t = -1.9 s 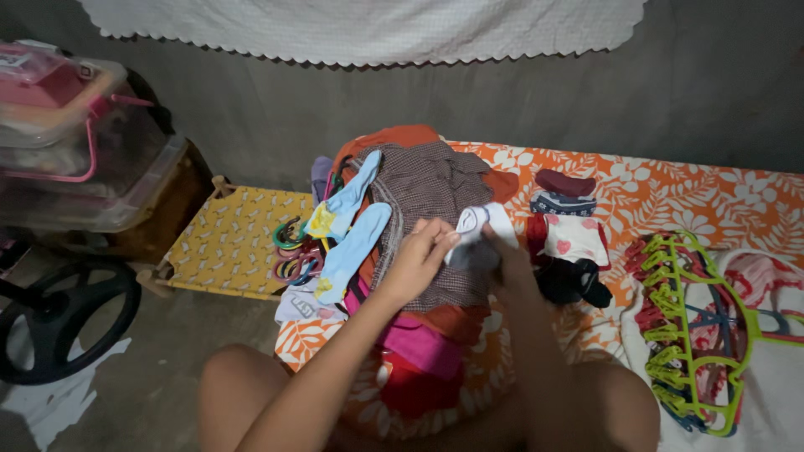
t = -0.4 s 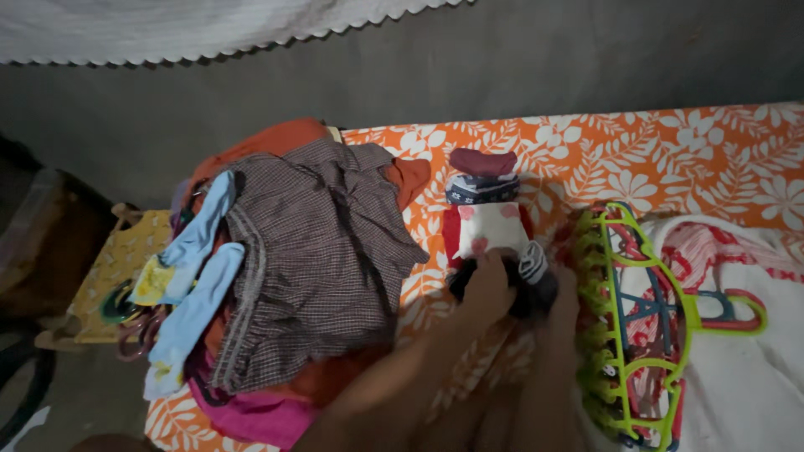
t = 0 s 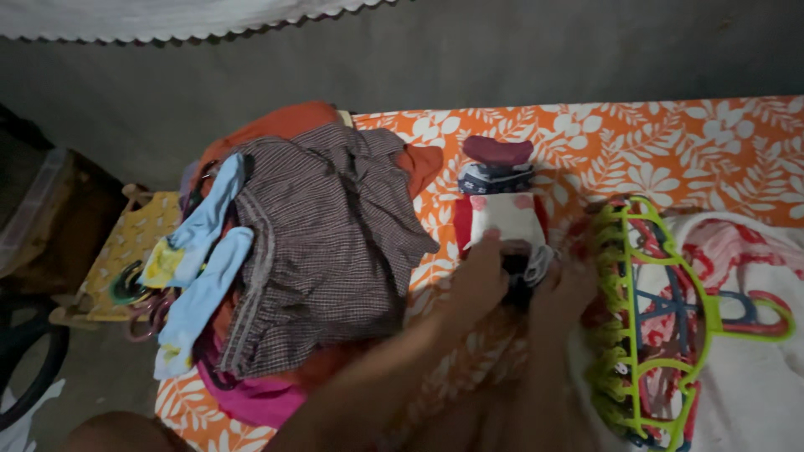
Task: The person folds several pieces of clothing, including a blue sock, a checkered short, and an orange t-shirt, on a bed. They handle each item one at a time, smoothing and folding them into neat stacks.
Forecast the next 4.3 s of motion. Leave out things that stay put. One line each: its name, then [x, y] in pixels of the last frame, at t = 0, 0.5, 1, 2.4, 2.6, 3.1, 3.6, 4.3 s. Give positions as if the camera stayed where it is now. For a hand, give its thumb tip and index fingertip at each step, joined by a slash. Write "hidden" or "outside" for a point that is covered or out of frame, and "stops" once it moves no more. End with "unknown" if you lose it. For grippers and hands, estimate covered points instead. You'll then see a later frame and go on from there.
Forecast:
white and gray folded socks: [541, 270] [543, 279] [545, 288] stops
light blue sock with yellow marks: [203, 299] [203, 299] [237, 240] [267, 285] [260, 284] [263, 273] [290, 261] [267, 283]
left hand: [498, 270]/[494, 236] [334, 232]/[331, 215] [237, 246]/[224, 236] [235, 285]/[258, 284] [220, 261]/[250, 261] [258, 252]/[245, 246] [291, 261]/[263, 244] [250, 266]/[233, 238]
right hand: [552, 263]/[565, 259] [490, 271]/[534, 248] [339, 301]/[352, 274] [305, 278]/[304, 273] [306, 271]/[296, 262] [269, 275]/[270, 239] [308, 266]/[311, 226] [283, 286]/[289, 246]

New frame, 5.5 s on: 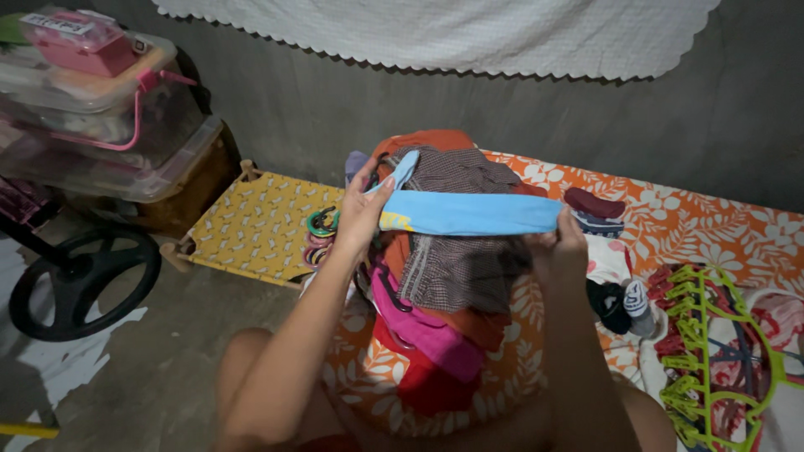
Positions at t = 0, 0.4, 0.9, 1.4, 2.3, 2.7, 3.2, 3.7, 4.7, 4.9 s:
light blue sock with yellow marks: [467, 213] [454, 220] [440, 252] [444, 257] [457, 229] [441, 253] [436, 248] [475, 234] [507, 219] [510, 214]
left hand: [389, 183]/[377, 162] [376, 172]/[381, 154] [380, 249]/[398, 227] [401, 230]/[394, 221] [411, 220]/[390, 223] [436, 250]/[424, 245] [419, 291]/[416, 276] [409, 198]/[416, 205] [436, 222]/[443, 205] [437, 212]/[441, 199]
right hand: [569, 209]/[553, 218] [534, 221]/[522, 215] [501, 276]/[491, 271] [475, 285]/[481, 269] [511, 230]/[505, 216] [492, 221]/[491, 208] [440, 296]/[432, 292] [493, 249]/[485, 233] [567, 210]/[543, 201] [576, 213]/[554, 203]

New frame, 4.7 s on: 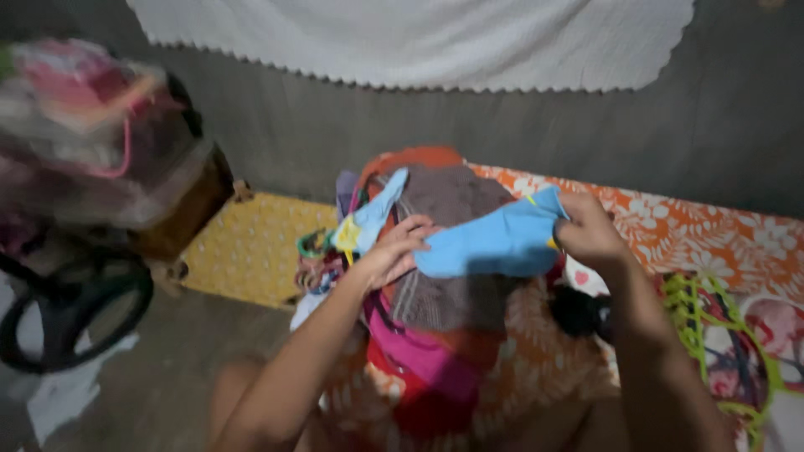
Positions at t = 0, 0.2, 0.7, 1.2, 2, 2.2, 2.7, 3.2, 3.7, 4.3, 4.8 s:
light blue sock with yellow marks: [494, 241] [502, 234] [517, 226] [492, 226] [439, 271] [431, 279] [437, 296] stops
light blue sock with yellow marks: [373, 216] [373, 216] [373, 216] [373, 216] [373, 216] [373, 216] [374, 220] [421, 212] [458, 227] [478, 232] [493, 241]
left hand: [427, 243]/[434, 226] [428, 232]/[432, 220] [436, 229]/[440, 223] [399, 195]/[414, 199] [367, 238]/[374, 243] [358, 241]/[367, 240] [335, 253]/[336, 233] [411, 222]/[405, 216] [436, 212]/[450, 217] [478, 229]/[470, 212] [489, 240]/[481, 222]
right hand: [556, 228]/[531, 220] [565, 231]/[542, 221] [559, 225]/[551, 225] [545, 249]/[535, 250] [458, 304]/[457, 281] [460, 320]/[461, 281] [469, 294]/[492, 266] [424, 241]/[433, 223] [485, 231]/[476, 228] [495, 223]/[500, 226] [504, 235]/[519, 220]

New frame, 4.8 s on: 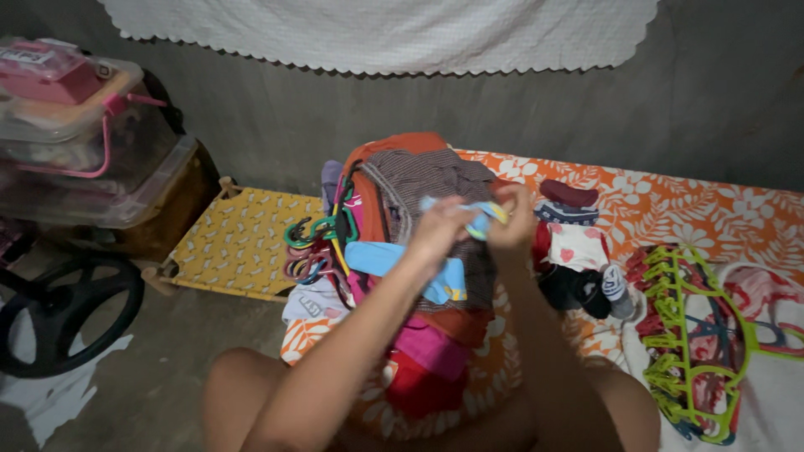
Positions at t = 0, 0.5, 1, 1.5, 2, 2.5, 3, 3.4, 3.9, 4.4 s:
light blue sock with yellow marks: [475, 217] [454, 235] [459, 230] [481, 230] [472, 236] [475, 206] [449, 213] [442, 203] [439, 204] [448, 222]
left hand: [472, 218]/[464, 201] [442, 221]/[430, 194] [446, 225]/[444, 200] [479, 234]/[467, 201] [461, 217]/[447, 182] [462, 199]/[465, 163] [464, 213]/[427, 154] [388, 187]/[356, 154] [382, 185]/[386, 177] [437, 196]/[435, 172]
right hand: [486, 212]/[501, 196] [456, 248]/[460, 212] [470, 232]/[471, 207] [488, 220]/[496, 195] [498, 225]/[485, 220] [477, 184]/[466, 177] [477, 195]/[471, 193] [539, 186]/[523, 199] [529, 205]/[520, 209] [453, 216]/[457, 208]

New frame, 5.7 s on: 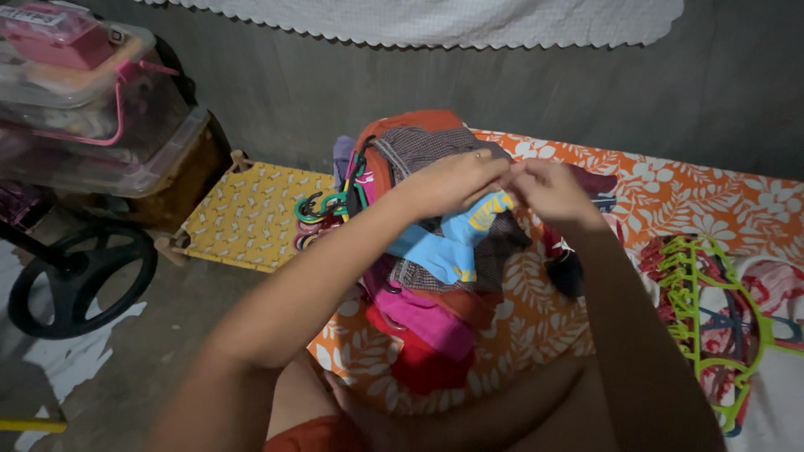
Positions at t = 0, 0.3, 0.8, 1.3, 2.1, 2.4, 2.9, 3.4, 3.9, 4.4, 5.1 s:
light blue sock with yellow marks: [425, 250] [425, 250] [425, 250] [425, 250] [425, 250] [425, 250] [425, 250] [425, 250] [415, 248] [416, 246] [459, 201]
light blue sock with yellow marks: [477, 220] [493, 220] [490, 222] [492, 200] [431, 227] [419, 242] [409, 243] [417, 248] [415, 246] [416, 246] [459, 206]
left hand: [501, 188]/[503, 177] [482, 192]/[496, 179] [536, 164]/[545, 129] [446, 206]/[445, 197] [356, 184]/[364, 186] [355, 201]/[359, 210] [354, 212]/[354, 207] [358, 209]/[369, 215] [353, 212]/[359, 211] [362, 205]/[358, 211] [377, 176]/[404, 185]
right hand: [514, 176]/[503, 180] [523, 203]/[518, 206] [514, 187]/[533, 201] [547, 195]/[544, 193] [492, 231]/[484, 233] [470, 252]/[485, 244] [453, 276]/[450, 270] [470, 246]/[478, 242] [467, 235]/[474, 238] [454, 243]/[454, 252] [520, 189]/[521, 192]

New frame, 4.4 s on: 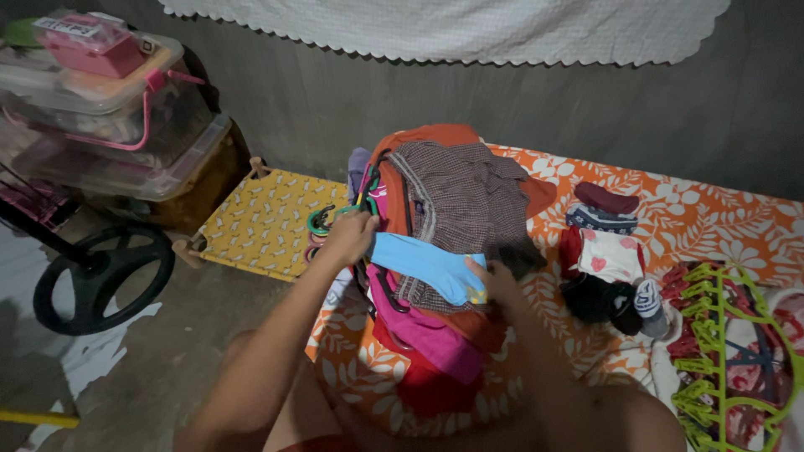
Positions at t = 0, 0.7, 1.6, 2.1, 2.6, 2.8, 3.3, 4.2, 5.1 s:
light blue sock with yellow marks: [430, 269] [477, 235] [441, 204] [442, 217] [438, 222] [440, 227] [447, 229] [459, 212] [458, 231]
light blue sock with yellow marks: [430, 264] [477, 229] [438, 219] [441, 238] [438, 237] [438, 239] [442, 239] [451, 224] [445, 244]
left hand: [376, 220]/[372, 226] [391, 195]/[419, 205] [463, 288]/[453, 279] [441, 298]/[438, 288] [444, 268]/[437, 264] [440, 274]/[435, 269] [435, 286]/[437, 271] [443, 232]/[440, 221] [455, 227]/[459, 227]
right hand: [469, 262]/[469, 271] [542, 214]/[543, 216] [456, 195]/[459, 191] [454, 232]/[475, 202] [462, 272]/[453, 261] [450, 287]/[449, 282] [453, 271]/[452, 267] [455, 249]/[457, 239] [455, 243]/[469, 233]

